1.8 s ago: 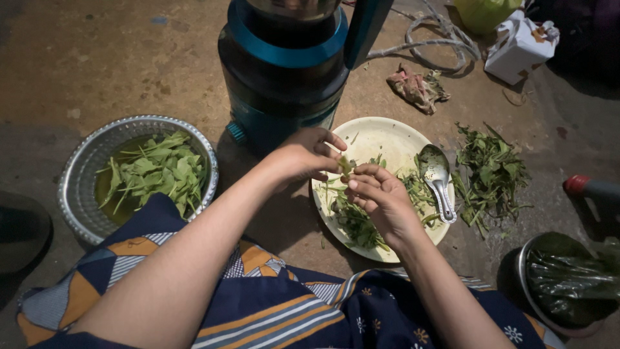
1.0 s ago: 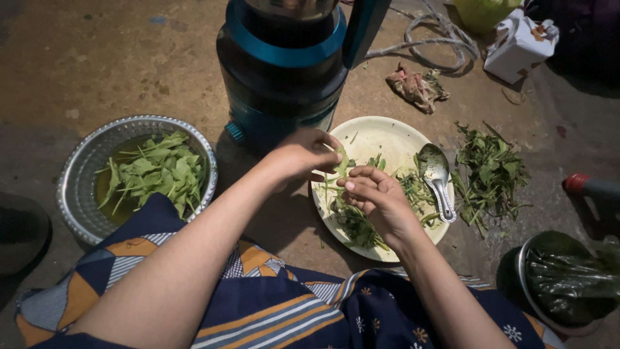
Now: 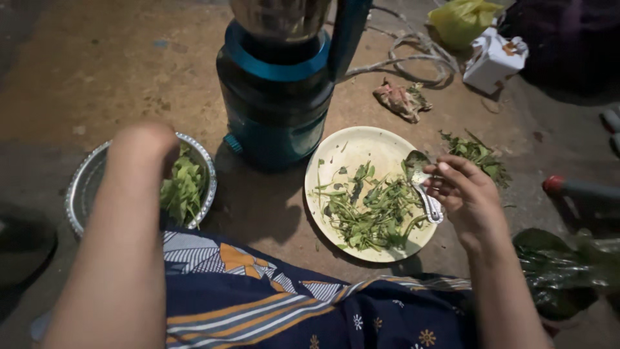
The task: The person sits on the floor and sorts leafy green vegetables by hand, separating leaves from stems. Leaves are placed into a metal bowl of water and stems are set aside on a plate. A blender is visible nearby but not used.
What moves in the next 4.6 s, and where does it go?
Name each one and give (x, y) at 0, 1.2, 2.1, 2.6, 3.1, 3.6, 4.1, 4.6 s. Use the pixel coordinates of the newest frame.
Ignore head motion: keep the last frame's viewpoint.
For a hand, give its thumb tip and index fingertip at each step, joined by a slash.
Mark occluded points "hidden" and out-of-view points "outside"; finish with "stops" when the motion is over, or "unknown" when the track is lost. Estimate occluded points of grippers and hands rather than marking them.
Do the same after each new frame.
loose pile of stems and small leaves: (372, 211) (389, 201) (385, 211) (381, 209) stops
left hand: (168, 172)/(165, 157) (355, 177)/(350, 169) (348, 202)/(346, 187) (346, 204)/(345, 188) stops
right hand: (446, 168)/(441, 160) (368, 230)/(369, 221) (422, 201)/(427, 187) (400, 228)/(414, 224) (404, 225)/(413, 219) (396, 227)/(409, 223) (410, 214)/(415, 210) (409, 222)/(411, 204)

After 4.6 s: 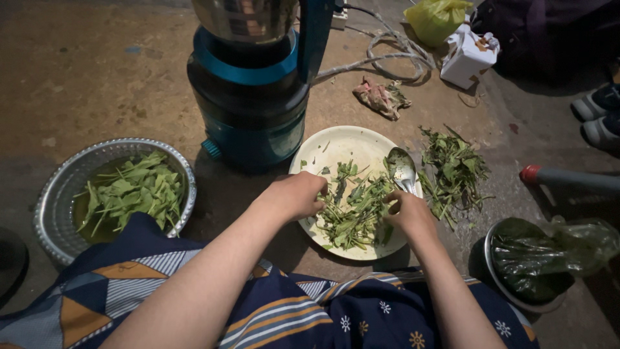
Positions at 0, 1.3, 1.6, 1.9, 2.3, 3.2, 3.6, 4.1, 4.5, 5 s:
small bunch of green leaves: hidden hidden hidden hidden hidden (347, 184) (339, 184) (337, 182) (336, 181) (312, 147)
left hand: (322, 209)/(321, 194) (294, 191)/(292, 187) (298, 191)/(294, 188) (301, 194)/(293, 188) (300, 192)/(294, 188) (319, 193)/(305, 181) (330, 190)/(325, 198) (325, 226)/(334, 213) (341, 193)/(325, 194) (321, 153)/(318, 159)
right hand: (385, 220)/(386, 203) (349, 236)/(345, 222) (375, 206)/(380, 196) (390, 201)/(396, 191) (352, 211)/(351, 197) (354, 194)/(350, 194) (353, 194)/(349, 194) (378, 181)/(376, 183) (361, 186)/(359, 185) (331, 209)/(329, 193)

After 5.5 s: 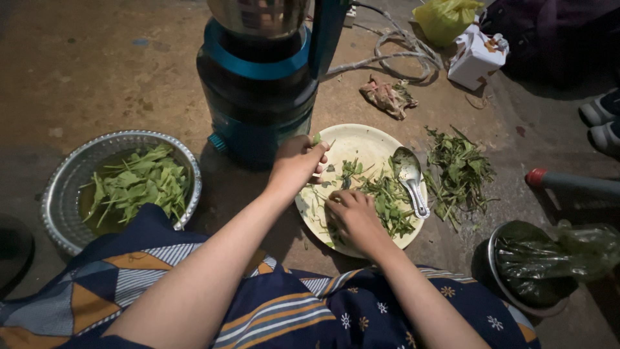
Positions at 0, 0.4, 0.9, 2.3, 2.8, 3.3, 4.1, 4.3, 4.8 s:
loose pile of stems and small leaves: (378, 204) (363, 207) (364, 211) (358, 205) stops
small bunch of green leaves: (316, 141) (313, 140) (328, 149) (334, 167) (334, 169) (333, 169) (331, 167) stops
left hand: (326, 146)/(326, 154) (323, 145)/(319, 154) (325, 156)/(325, 153) (340, 167)/(334, 178) (339, 168)/(339, 181) (347, 177)/(349, 202) (344, 177)/(332, 173) (343, 167)/(330, 165) (342, 167)/(332, 174)
right hand: (339, 223)/(327, 202) (349, 207)/(349, 198) (383, 203)/(381, 195) (356, 222)/(358, 217) (358, 212)/(357, 208) (338, 207)/(336, 197) (373, 215)/(370, 202) (380, 225)/(379, 218) (365, 219)/(369, 211)

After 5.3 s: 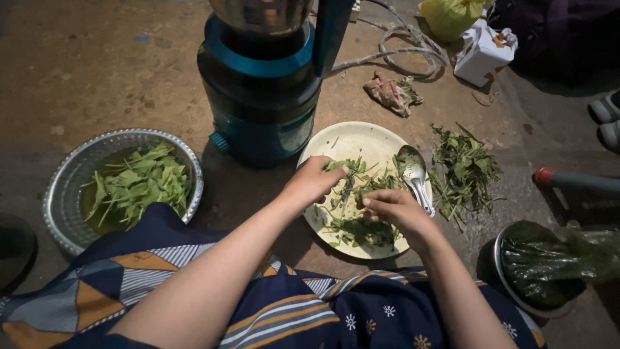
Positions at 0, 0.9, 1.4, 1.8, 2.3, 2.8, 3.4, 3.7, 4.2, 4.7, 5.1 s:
small bunch of green leaves: (335, 167) (334, 166) (331, 167) (335, 175) (337, 178) (341, 182) (336, 181) (335, 171) (336, 176) (345, 172) (345, 178)
small green leaf with stalk: hidden hidden (353, 199) (357, 197) (358, 194) (359, 193) (362, 192) (362, 191) (362, 193) (375, 179) (375, 178)
left hand: (348, 170)/(337, 180) (347, 171)/(335, 172) (347, 174)/(337, 173) (353, 197)/(338, 178) (349, 200)/(338, 180) (350, 205)/(339, 187) (341, 199)/(331, 177) (352, 180)/(337, 176) (338, 211)/(336, 165) (366, 184)/(349, 173) (326, 132)/(362, 166)
right hand: (368, 202)/(362, 201) (373, 189)/(373, 185) (358, 207)/(358, 208) (362, 204)/(360, 203) (366, 198)/(365, 198) (366, 198)/(364, 198) (371, 195)/(368, 193) (370, 195)/(367, 195) (370, 197)/(367, 196) (386, 183)/(382, 180) (386, 184)/(383, 181)

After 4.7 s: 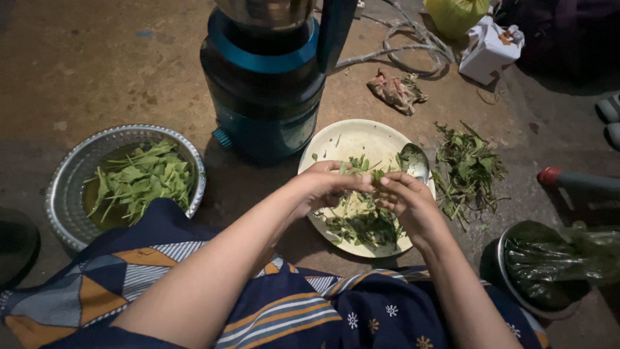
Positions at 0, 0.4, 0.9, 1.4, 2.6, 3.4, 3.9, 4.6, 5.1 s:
loose pile of stems and small leaves: (366, 216) (366, 216) (366, 216) (366, 216) (364, 208) (368, 214) (376, 209) (369, 203) (366, 208)
small bunch of green leaves: (347, 171) (346, 176) (343, 175) (336, 175) hidden (342, 166) (334, 160) stops
left hand: (367, 182)/(350, 172) (328, 129)/(364, 164) (336, 136)/(356, 167) (342, 153)/(351, 174) (335, 154)/(337, 161) (342, 159)/(342, 169) (349, 163)/(346, 171) (344, 159)/(339, 164) (344, 160)/(341, 164)
right hand: (387, 182)/(384, 179) (388, 182)/(384, 179) (382, 179)/(379, 176) (393, 179)/(388, 175) (362, 212)/(362, 199) (381, 191)/(375, 184) (394, 198)/(402, 184) (366, 238)/(363, 231) (369, 220)/(369, 218)

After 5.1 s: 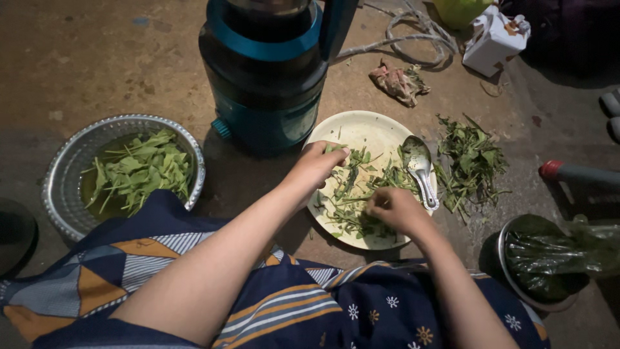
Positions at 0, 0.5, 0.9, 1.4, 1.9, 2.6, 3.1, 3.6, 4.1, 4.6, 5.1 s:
left hand: (347, 151)/(343, 155) (347, 151)/(343, 157) (347, 151)/(344, 155) (348, 149)/(344, 154) (348, 149)/(344, 155) (348, 151)/(344, 154) (349, 151)/(344, 156) (348, 150)/(344, 154) (351, 156)/(349, 163) (353, 173)/(349, 167) (346, 161)/(343, 156)
right hand: (371, 211)/(371, 210) (385, 211)/(384, 205) (369, 230)/(369, 223) (390, 198)/(390, 189) (352, 217)/(352, 205) (410, 170)/(413, 162) (362, 223)/(356, 217) (345, 219)/(346, 217) (365, 189)/(361, 183) (364, 187)/(362, 176) (362, 193)/(362, 178)

